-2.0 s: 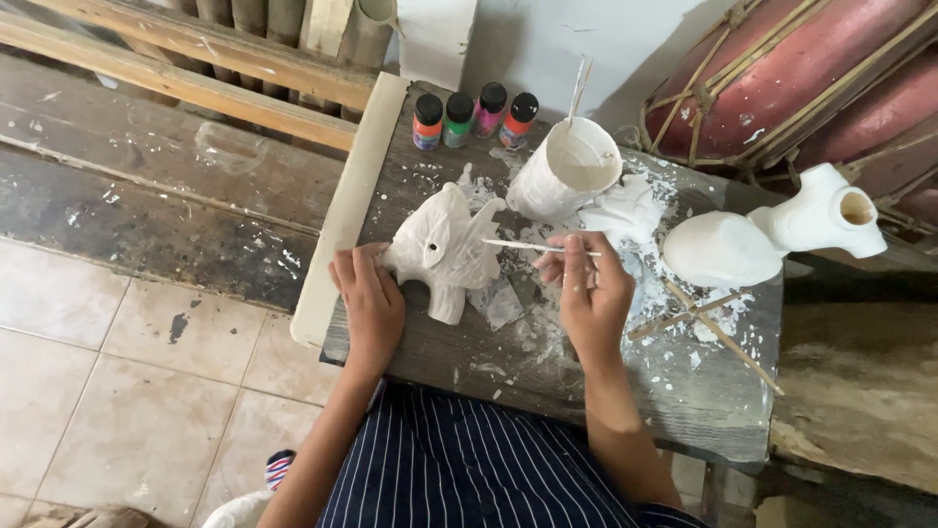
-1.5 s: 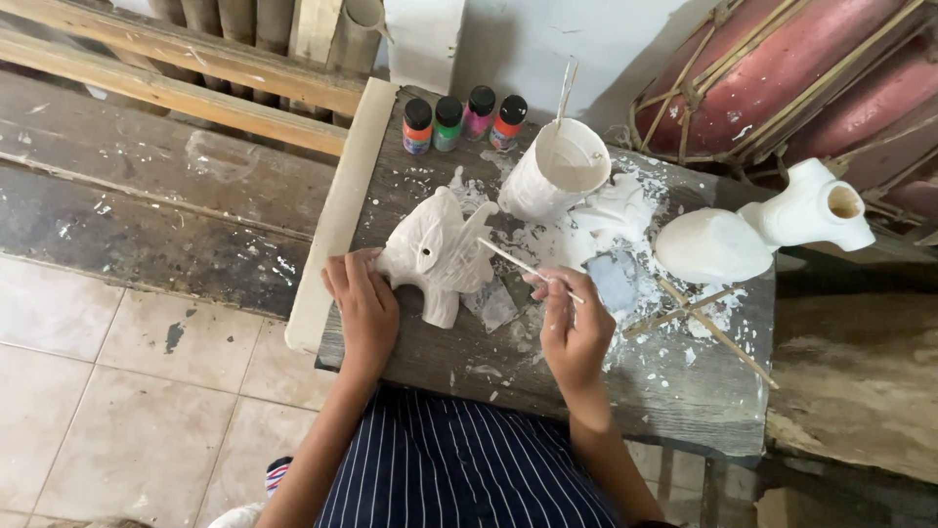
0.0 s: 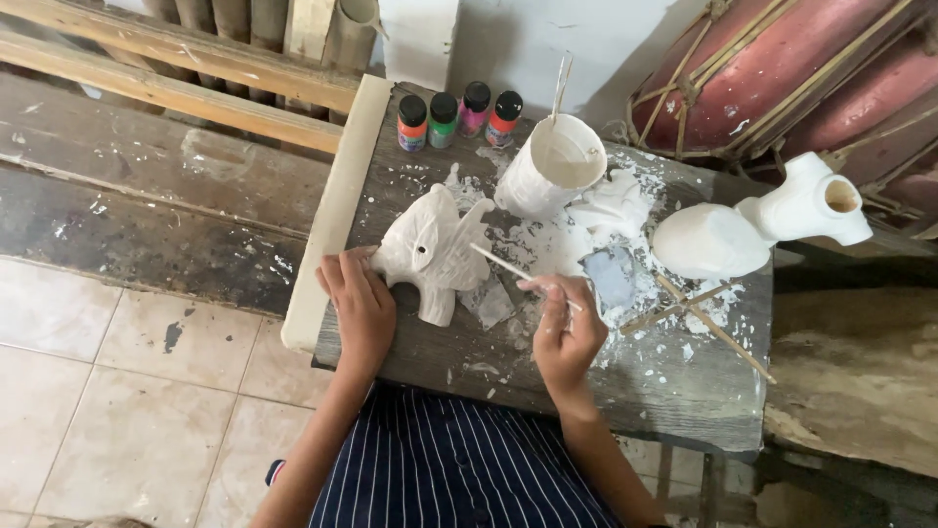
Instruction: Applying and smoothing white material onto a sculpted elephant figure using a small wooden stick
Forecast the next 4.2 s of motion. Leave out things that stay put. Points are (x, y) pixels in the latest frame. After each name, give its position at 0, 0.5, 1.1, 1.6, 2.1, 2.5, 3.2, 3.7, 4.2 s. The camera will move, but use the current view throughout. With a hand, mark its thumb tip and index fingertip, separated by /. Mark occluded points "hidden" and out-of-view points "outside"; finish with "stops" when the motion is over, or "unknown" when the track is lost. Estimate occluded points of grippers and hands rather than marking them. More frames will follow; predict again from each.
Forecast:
thin white-coated wooden stick: (525, 276) (522, 273) (531, 276) (519, 283) (538, 263) (604, 166) (589, 150) (557, 262) (539, 264)
right hand: (557, 290)/(539, 284) (555, 280)/(538, 279) (567, 282)/(545, 282) (550, 285)/(533, 288) (574, 265)/(554, 264) (606, 153)/(611, 162) (586, 138)/(579, 141) (605, 254)/(583, 260) (579, 261)/(556, 268)

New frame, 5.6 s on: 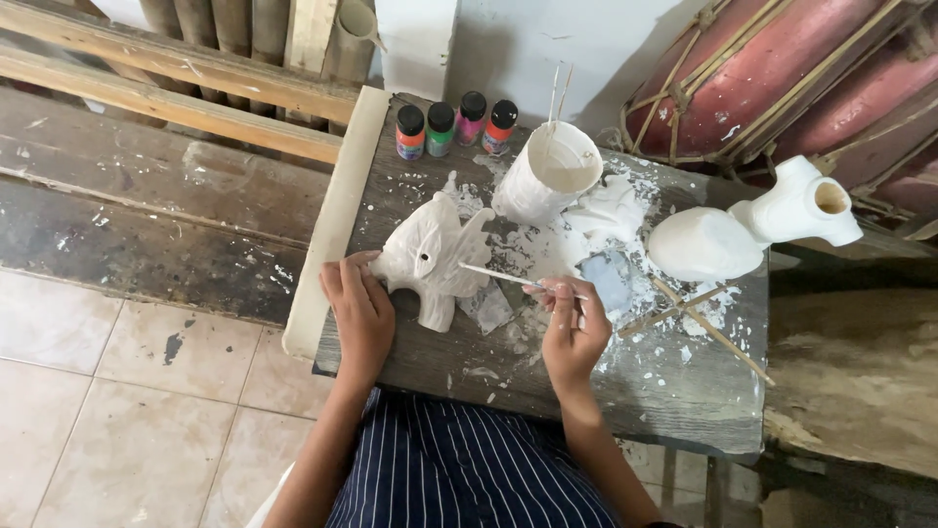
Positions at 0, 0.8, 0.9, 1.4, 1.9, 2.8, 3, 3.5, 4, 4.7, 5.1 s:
thin white-coated wooden stick: (517, 280) (521, 285) (517, 291) (510, 302) (515, 295) (494, 308) (509, 289) (506, 285) (503, 286) (510, 276) (505, 294)
right hand: (562, 284)/(543, 287) (560, 296)/(545, 291) (554, 310)/(539, 303) (541, 325)/(527, 319) (549, 318)/(533, 308) (528, 330)/(516, 325) (539, 307)/(524, 300) (536, 303)/(522, 296) (532, 306)/(519, 299) (539, 297)/(525, 288) (535, 315)/(523, 309)

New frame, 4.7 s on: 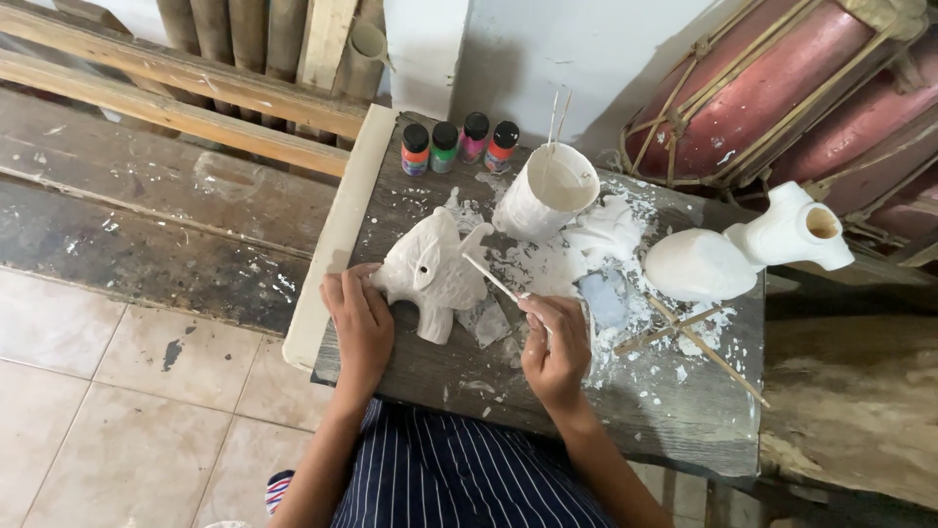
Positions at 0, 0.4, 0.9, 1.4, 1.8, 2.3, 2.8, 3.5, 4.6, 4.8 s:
thin white-coated wooden stick: (507, 290) (502, 308) (511, 303) (513, 299) (508, 289) (500, 300) (490, 313) (494, 320) (497, 319) (495, 312)
right hand: (534, 312)/(521, 302) (531, 329)/(519, 323) (542, 327)/(527, 318) (541, 323)/(528, 315) (535, 312)/(522, 303) (526, 321)/(514, 312) (516, 330)/(505, 324) (521, 340)/(509, 331) (527, 341)/(513, 332) (520, 331)/(507, 323)

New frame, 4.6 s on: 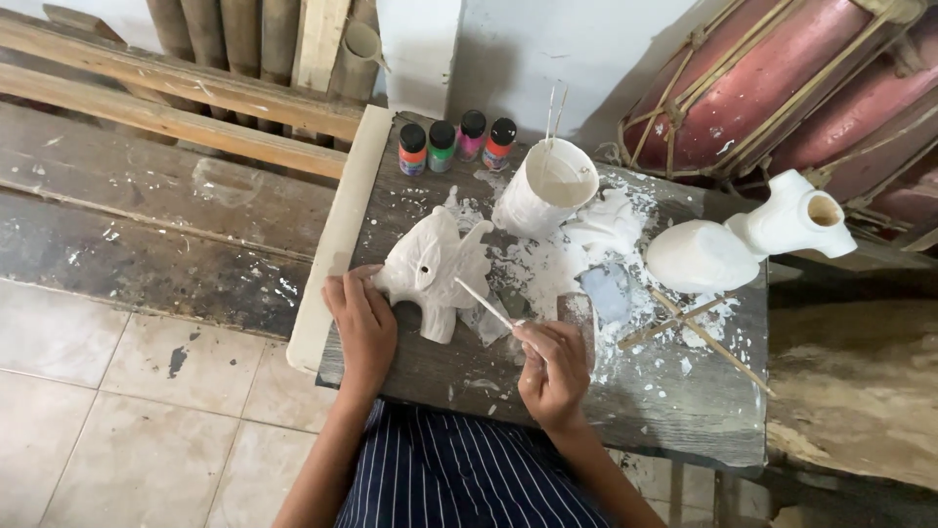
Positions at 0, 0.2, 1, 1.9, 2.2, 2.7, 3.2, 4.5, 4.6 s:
thin white-coated wooden stick: (501, 317) (499, 310) (510, 291) (515, 287) (520, 286) (522, 272) (534, 272) (529, 282) (530, 282)
right hand: (532, 338)/(517, 330) (524, 328)/(511, 321) (537, 313)/(523, 303) (543, 306)/(531, 297) (546, 303)/(534, 296) (552, 290)/(540, 281) (577, 280)/(555, 286) (564, 302)/(556, 294) (560, 301)/(549, 289)

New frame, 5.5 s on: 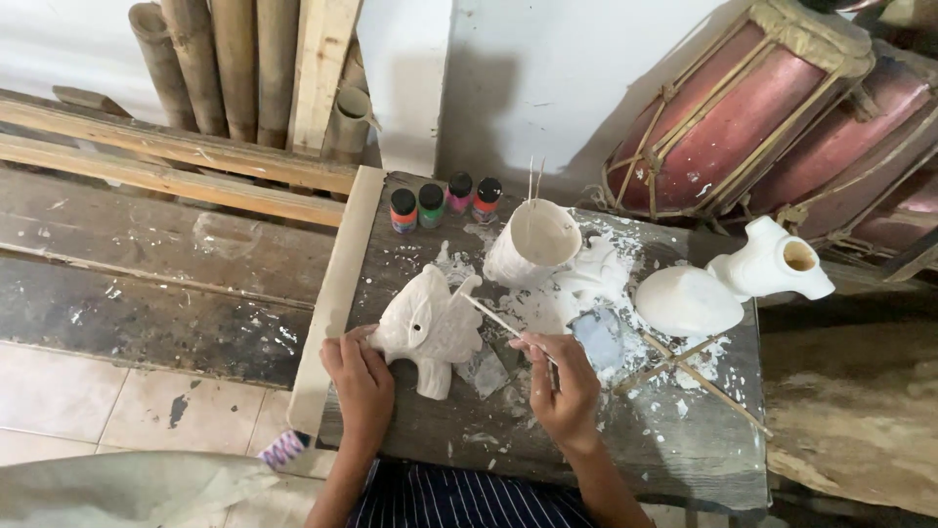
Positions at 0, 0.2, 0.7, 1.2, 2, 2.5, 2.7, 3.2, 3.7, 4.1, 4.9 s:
thin white-coated wooden stick: (510, 329) (507, 331) (519, 324) (599, 277) (574, 237) (601, 266) (563, 319) (493, 336) (488, 327) (493, 339) (477, 363)
right hand: (536, 352)/(525, 337) (534, 355)/(523, 340) (550, 350)/(539, 334) (628, 304)/(618, 289) (554, 240)/(565, 239) (651, 279)/(623, 270) (632, 336)/(600, 328) (540, 340)/(513, 340) (530, 333)/(507, 333) (535, 344)/(510, 345) (520, 370)/(499, 370)

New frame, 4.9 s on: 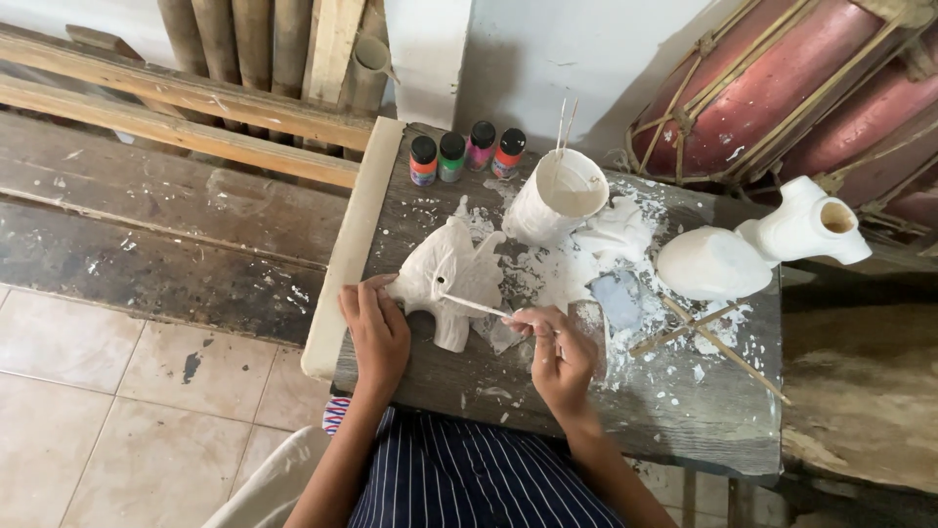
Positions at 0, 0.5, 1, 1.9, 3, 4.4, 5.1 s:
thin white-coated wooden stick: (495, 312) (493, 302) (496, 309) (504, 282) (512, 289) (514, 310) (514, 308)
right hand: (539, 321)/(518, 320) (538, 314)/(517, 311) (539, 309)/(517, 312) (549, 286)/(527, 290) (569, 293)/(541, 293) (559, 326)/(543, 316) (567, 320)/(544, 315)

